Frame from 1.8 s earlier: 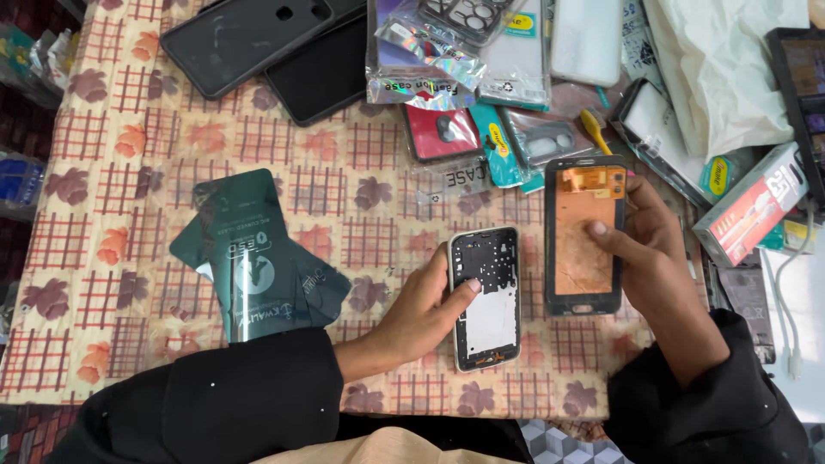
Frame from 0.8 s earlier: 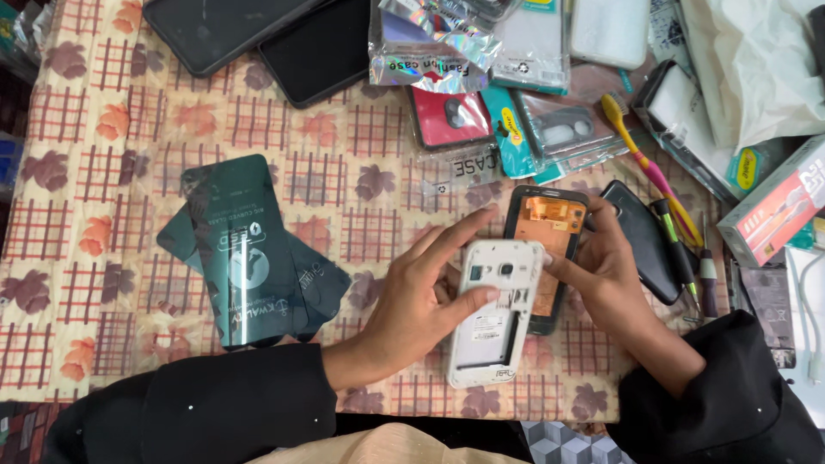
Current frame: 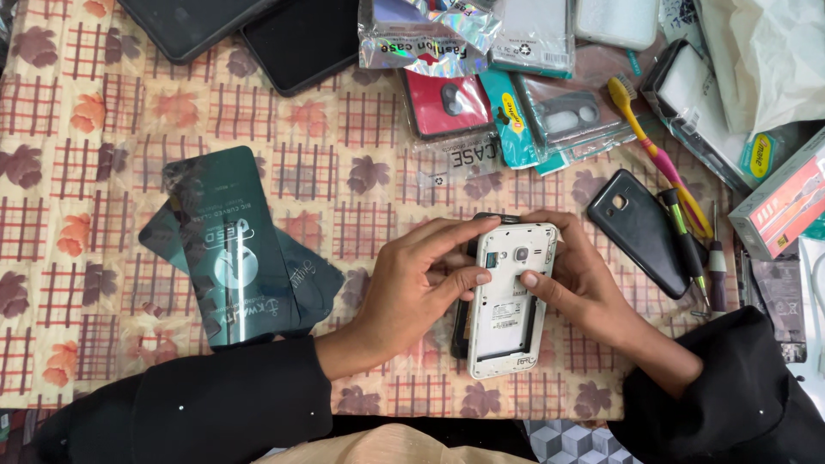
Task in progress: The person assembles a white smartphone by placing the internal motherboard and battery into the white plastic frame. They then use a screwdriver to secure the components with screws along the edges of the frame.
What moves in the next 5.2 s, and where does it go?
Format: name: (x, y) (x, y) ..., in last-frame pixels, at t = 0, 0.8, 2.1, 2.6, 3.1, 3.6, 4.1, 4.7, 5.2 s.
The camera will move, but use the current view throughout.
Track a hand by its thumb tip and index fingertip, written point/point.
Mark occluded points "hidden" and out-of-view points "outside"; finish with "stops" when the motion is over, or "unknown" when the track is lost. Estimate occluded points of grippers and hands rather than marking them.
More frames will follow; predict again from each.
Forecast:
white smartphone frame: (512, 300) (501, 302) (500, 303) (496, 305) (494, 315) (506, 313) (499, 318) (489, 326) (496, 314)
left hand: (486, 275)/(498, 222) (474, 261)/(465, 199) (478, 265)/(486, 257) (474, 267)/(474, 261) (474, 267)/(466, 272) (477, 278)/(478, 271) (467, 282)/(465, 282) (468, 285)/(450, 290) (474, 276)/(471, 273)
right hand: (524, 279)/(525, 223) (537, 291)/(521, 242) (539, 296)/(541, 228) (538, 303)/(534, 231) (537, 316)/(532, 234) (543, 293)/(548, 218) (539, 302)/(535, 234) (528, 326)/(527, 249) (533, 310)/(542, 234)

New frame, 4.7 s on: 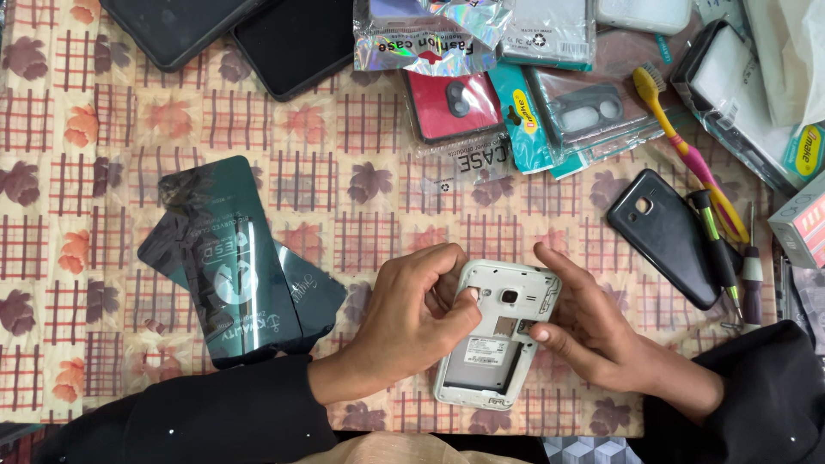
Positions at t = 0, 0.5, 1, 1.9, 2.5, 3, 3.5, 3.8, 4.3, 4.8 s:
white smartphone frame: (496, 335) (504, 322) (504, 328) (511, 329) (517, 338) (517, 343) (513, 366) (516, 368) (514, 339) (513, 343)
left hand: (473, 295)/(454, 300) (480, 284)/(478, 279) (477, 283)/(480, 283) (490, 290)/(496, 270) (486, 303)/(490, 297) (488, 313)/(500, 292) (485, 317)/(506, 318) (490, 322)/(507, 325) (488, 297)/(500, 287) (489, 298)/(491, 302)
right hand: (539, 333)/(540, 251) (545, 316)/(556, 235) (546, 332)/(556, 249) (558, 292)/(545, 258) (554, 304)/(548, 258) (561, 317)/(567, 266) (561, 367)/(579, 302) (573, 385)/(592, 317) (561, 316)/(568, 267) (561, 326)/(568, 276)

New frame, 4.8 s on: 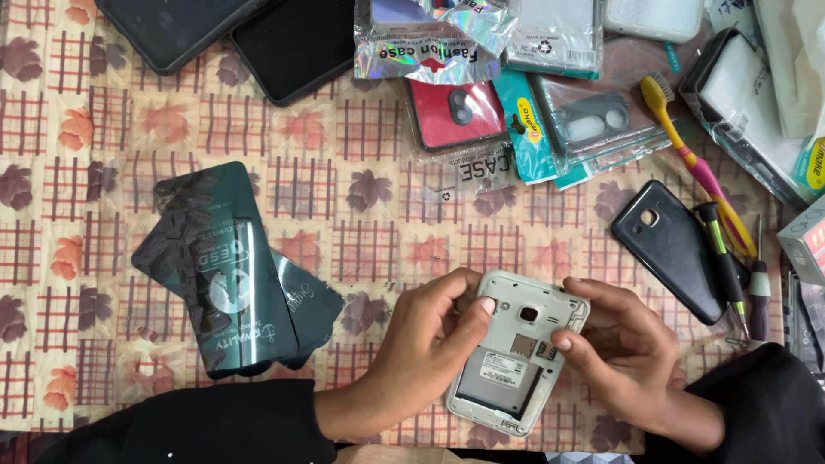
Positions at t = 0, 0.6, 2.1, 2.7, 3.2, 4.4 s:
white smartphone frame: (516, 353) (517, 359) (500, 383) (499, 380) stops
left hand: (492, 308)/(495, 311) (489, 328)/(503, 313) (519, 366)/(521, 283) (507, 357)/(512, 274) (510, 349)/(517, 279) (504, 347)/(502, 287)
right hand: (565, 335)/(574, 284) (566, 345)/(578, 294) (553, 337)/(533, 281) (534, 334)/(521, 270) (532, 336)/(517, 306) (535, 329)/(532, 284)

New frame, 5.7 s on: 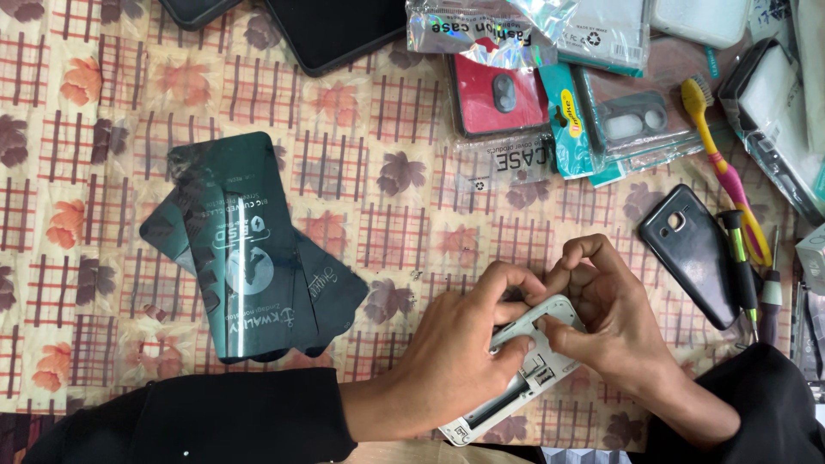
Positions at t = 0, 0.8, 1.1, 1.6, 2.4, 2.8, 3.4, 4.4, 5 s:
white smartphone frame: (513, 370) (519, 346) (520, 353) (524, 369) (507, 349) (511, 352) (522, 354) (516, 347) (517, 359)
left hand: (529, 342)/(529, 284) (526, 304)/(517, 249) (525, 311)/(518, 263) (528, 331)/(500, 309) (519, 304)/(534, 280) (521, 313)/(532, 293) (525, 313)/(538, 295) (528, 314)/(530, 251) (522, 305)/(538, 280)
right hand: (547, 324)/(559, 263) (589, 317)/(577, 261) (588, 351)/(575, 281) (586, 373)/(579, 298) (574, 321)/(586, 275) (573, 327)/(592, 278) (584, 324)/(612, 283) (581, 311)/(607, 273) (582, 308)/(601, 271)

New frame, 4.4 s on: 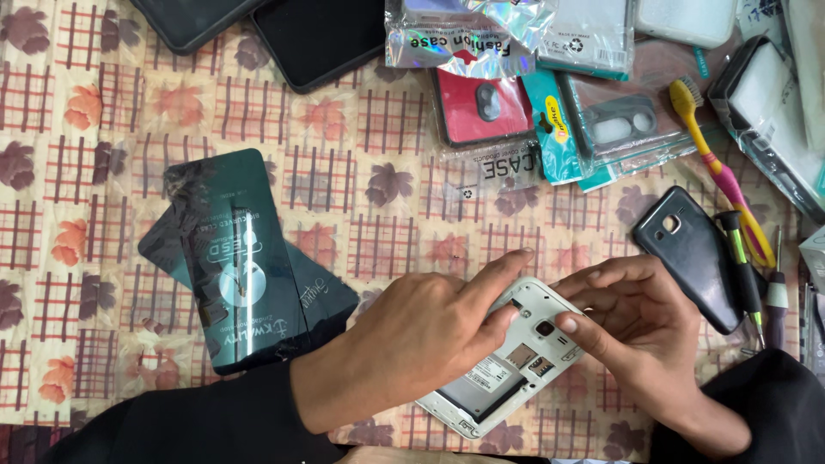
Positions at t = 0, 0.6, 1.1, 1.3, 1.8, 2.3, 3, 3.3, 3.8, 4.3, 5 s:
white smartphone frame: (505, 357) (505, 368) (503, 369) (519, 387) (520, 387) (514, 377) (504, 370) (511, 359) (515, 369) stops
left hand: (513, 323)/(514, 261) (506, 314)/(523, 289) (508, 330)/(514, 305) (517, 342)/(520, 329) (510, 342)/(514, 338) (514, 336)/(523, 320) (523, 333)/(532, 305) (505, 350)/(532, 274) (480, 353)/(514, 302) (478, 352)/(519, 273) (474, 351)/(519, 275)
right hand: (570, 319)/(593, 280) (571, 316)/(588, 278) (571, 323)/(591, 280) (580, 345)/(612, 298) (576, 359)/(607, 320) (575, 346)/(608, 312) (556, 324)/(554, 311) (572, 311)/(538, 290) (574, 326)/(536, 303) (566, 346)/(542, 315) (574, 337)/(552, 314)

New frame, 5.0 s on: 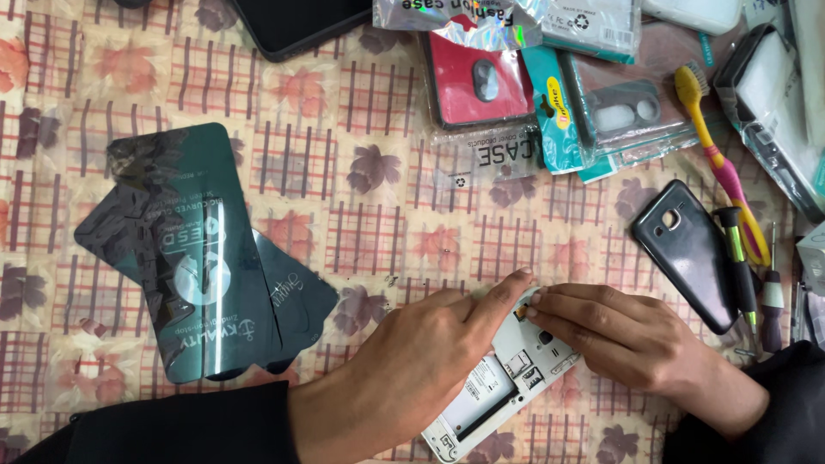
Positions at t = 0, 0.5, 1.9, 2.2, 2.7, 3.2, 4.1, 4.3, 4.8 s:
white smartphone frame: (503, 374) (495, 374) (509, 345) (514, 355) (520, 344) (520, 344) (517, 338) (515, 333) (514, 328)
green and black screwdriver: (739, 264) (739, 264) (739, 264) (739, 264) (722, 252) (816, 220) (690, 284) (687, 283) (674, 280)
left hand: (463, 351)/(511, 273) (465, 360)/(512, 271) (501, 344)/(505, 276) (437, 376)/(494, 340) (448, 259)/(450, 252) (442, 242)/(448, 240) (468, 426)/(475, 414) (470, 439)/(478, 423) (480, 433)/(483, 416)
right hand: (563, 335)/(543, 312) (554, 333)/(532, 308) (569, 365)/(519, 276) (683, 290)/(722, 246) (703, 259)/(732, 224) (790, 236)/(811, 222) (633, 302)/(688, 262) (636, 298)/(702, 271) (614, 291)/(706, 263)

